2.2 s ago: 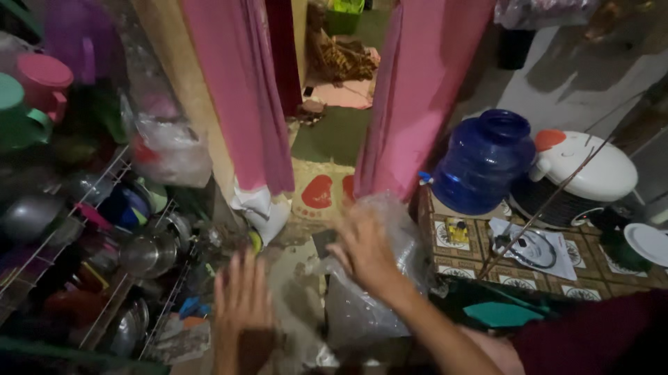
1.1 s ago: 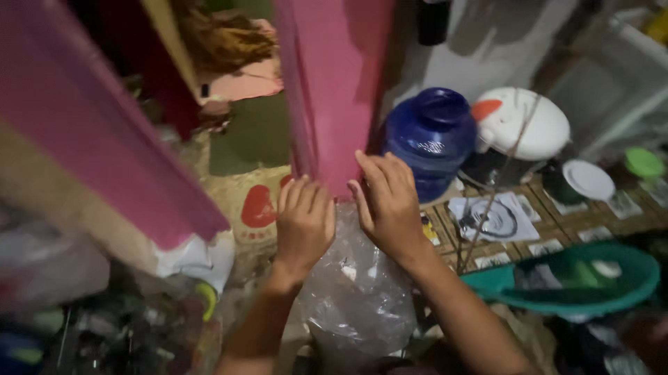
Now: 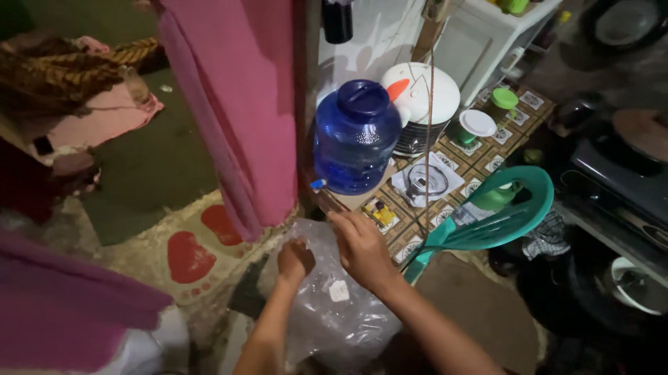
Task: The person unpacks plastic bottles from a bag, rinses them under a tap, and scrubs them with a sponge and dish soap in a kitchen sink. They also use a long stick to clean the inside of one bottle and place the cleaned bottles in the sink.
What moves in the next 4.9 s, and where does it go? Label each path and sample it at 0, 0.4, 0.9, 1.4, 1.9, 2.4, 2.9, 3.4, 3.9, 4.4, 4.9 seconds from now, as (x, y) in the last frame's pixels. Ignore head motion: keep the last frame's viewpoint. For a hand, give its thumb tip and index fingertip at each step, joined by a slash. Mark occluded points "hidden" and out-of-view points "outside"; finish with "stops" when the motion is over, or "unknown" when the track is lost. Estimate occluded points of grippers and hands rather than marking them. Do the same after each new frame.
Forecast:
large clear plastic bag: (334, 302) (334, 302) (334, 302) (334, 302) (334, 302) (334, 302) (334, 302) (349, 302) (347, 284) (345, 293) (348, 297)
left hand: (306, 250)/(307, 246) (318, 246)/(315, 234) (324, 236)/(321, 222) (330, 217)/(324, 195) (338, 205)/(330, 184) (339, 206)/(332, 185) (307, 267)/(312, 256) (325, 275)/(329, 246) (325, 269)/(321, 262) (330, 282)/(325, 266) (333, 274)/(321, 254)
right hand: (339, 231)/(333, 214) (342, 230)/(336, 215) (343, 229)/(339, 213) (346, 227)/(345, 213) (351, 223)/(349, 204) (352, 225)/(352, 206) (344, 261)/(345, 248) (330, 305)/(334, 286) (358, 279)/(368, 261) (363, 282)/(374, 266) (352, 283)/(365, 267)

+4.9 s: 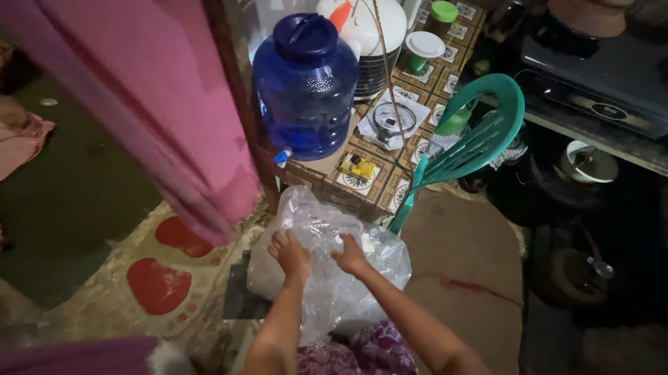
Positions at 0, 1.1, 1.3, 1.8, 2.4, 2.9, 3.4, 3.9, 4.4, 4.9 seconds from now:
large clear plastic bag: (329, 266) (319, 271) (321, 276) (329, 273) (326, 272) (323, 281) stops
clear plastic bottle: hidden hidden hidden hidden hidden hidden (339, 279) (331, 289) (317, 316) (488, 334)
clear plastic bottle: hidden hidden hidden hidden hidden hidden (325, 279) (316, 282) (299, 306) (476, 320)
clear plastic bottle: hidden hidden hidden hidden hidden hidden hidden hidden (277, 319) (437, 308)
left hand: (308, 248)/(291, 231) (301, 278)/(301, 269) (316, 271)/(312, 257) (293, 245)/(285, 226) (333, 270)/(311, 257) (305, 279)/(307, 271) (310, 257)/(319, 254) (294, 271)/(314, 270) (304, 319)/(320, 309) (428, 366)/(424, 289)
right hand: (330, 252)/(339, 233) (315, 279)/(321, 246) (312, 279)/(321, 243) (309, 286)/(323, 257) (324, 248)/(333, 234) (347, 249)/(320, 258) (332, 256)/(335, 255) (332, 263)/(328, 260) (316, 313)/(315, 299) outside/(525, 315)

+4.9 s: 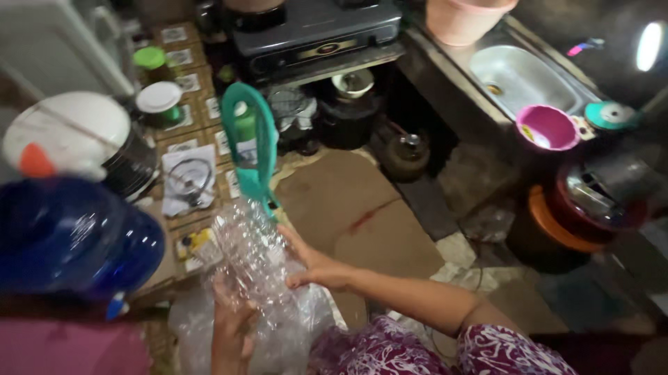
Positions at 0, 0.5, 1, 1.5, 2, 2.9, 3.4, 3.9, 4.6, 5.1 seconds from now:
clear plastic bottle: (266, 255) (531, 151) (627, 90) outside outside outside outside outside outside outside
clear plastic bottle: (235, 245) (512, 116) (611, 54) outside outside outside outside outside outside outside
clear plastic bottle: (254, 255) (494, 168) (587, 111) (626, 14) outside outside outside outside outside outside
clear plastic bottle: (224, 273) (454, 168) (543, 111) (580, 16) outside outside outside outside outside outside
left hand: (253, 305)/(229, 265) (459, 202)/(439, 149) (542, 139)/(525, 99) (580, 40)/(574, 6) outside outside outside outside outside outside
right hand: (285, 288)/(279, 225) (552, 198)/(521, 146) (651, 114)/(607, 99) outside/(648, 14) outside outside outside outside outside outside

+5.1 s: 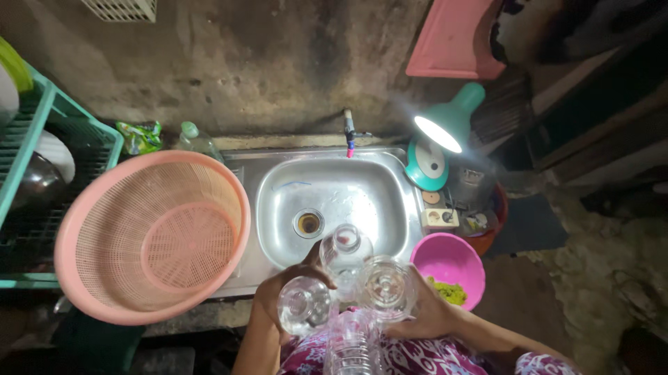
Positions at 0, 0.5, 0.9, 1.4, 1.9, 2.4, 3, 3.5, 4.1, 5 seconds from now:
clear plastic bottle: (386, 289) (424, 273) (374, 208) (367, 220) (369, 212) stops
clear plastic bottle: (347, 252) (340, 287) (338, 282) (331, 277) (346, 274) (396, 169) (356, 204) (366, 188) stops
clear plastic bottle: (353, 346) (334, 345) (333, 338) (327, 323) (338, 325) (332, 337) (320, 335) (328, 316) (365, 252) (339, 184)
clear plastic bottle: (306, 305) (281, 333) (278, 326) (272, 316) (285, 315) (273, 332) (261, 332) (272, 313) (290, 270) (305, 184)
left hand: (290, 345)/(327, 292) (280, 358)/(311, 299) (297, 297)/(306, 297) (267, 325)/(302, 308) (298, 286)/(316, 284) (242, 356)/(311, 328) (223, 366)/(291, 331) (245, 339)/(302, 310) (288, 301)/(318, 243) (321, 198)/(297, 163)
right hand: (384, 333)/(380, 265) (439, 293)/(407, 235) (379, 223)/(381, 201) (359, 234)/(363, 212) (404, 274)/(365, 231) (394, 182)/(394, 163) (360, 202)/(361, 188) (382, 285)/(352, 255) (385, 273)/(358, 205) (349, 171)/(330, 182)

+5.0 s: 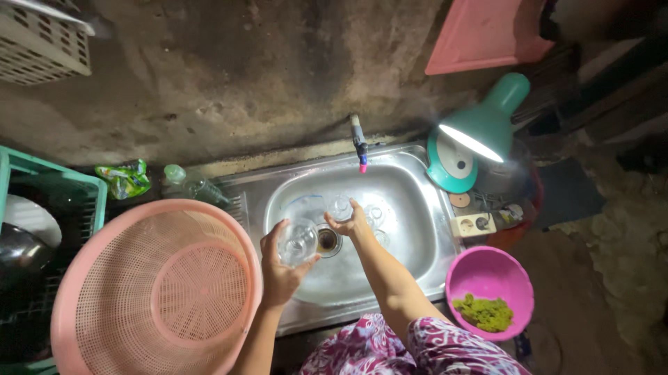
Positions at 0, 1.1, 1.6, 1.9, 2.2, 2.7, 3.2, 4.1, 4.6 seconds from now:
clear plastic bottle: (297, 243) (334, 219) (347, 223) (350, 219) (347, 221) (347, 221) (347, 221) hidden hidden
left hand: (318, 256)/(285, 221) (339, 236)/(322, 204) (333, 265)/(319, 234) (330, 274)/(315, 244) (331, 271)/(317, 239) (328, 284)/(328, 263) outside/(481, 347) unknown
right hand: (351, 195)/(332, 206) (335, 232)/(339, 206) (348, 234)/(348, 221) (353, 233)/(354, 222) (358, 234)/(360, 218) (363, 296)/(363, 288) outside unknown

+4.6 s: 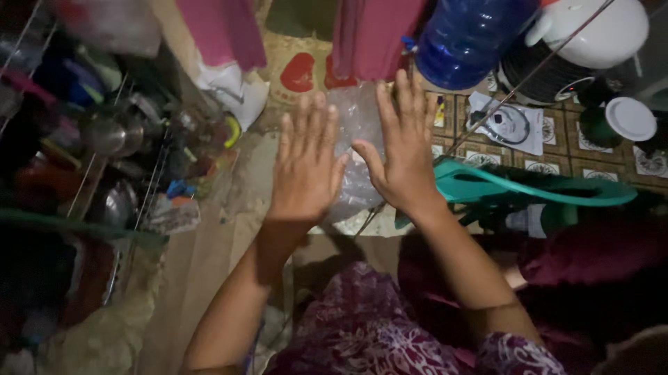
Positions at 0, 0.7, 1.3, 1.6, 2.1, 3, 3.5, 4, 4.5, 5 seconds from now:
large clear plastic bag: (357, 151) (357, 151) (357, 151) (357, 151) (360, 140) (355, 136) (355, 127) (363, 105) stops
clear plastic bottle: hidden hidden hidden hidden hidden hidden hidden (347, 117) (372, 75) (457, 99)
clear plastic bottle: hidden hidden hidden hidden hidden hidden hidden (370, 115) (415, 60) (494, 117)
left hand: (347, 155)/(330, 105) (381, 51)/(377, 5) (378, 8)/outside (362, 49)/(365, 46) (350, 111)/(354, 107) (344, 131)/(346, 116) (344, 137)/(351, 121) (344, 121)/(346, 114) (359, 94)/(375, 74) (428, 116)/(471, 98)
right hand: (352, 140)/(382, 84) (387, 40)/outside (383, 6)/outside (373, 52)/(380, 39) (347, 116)/(356, 113) (362, 142)/(362, 143) (363, 158)/(357, 155) (369, 132)/(367, 108) (408, 65)/(429, 50) (480, 127)/(514, 109)

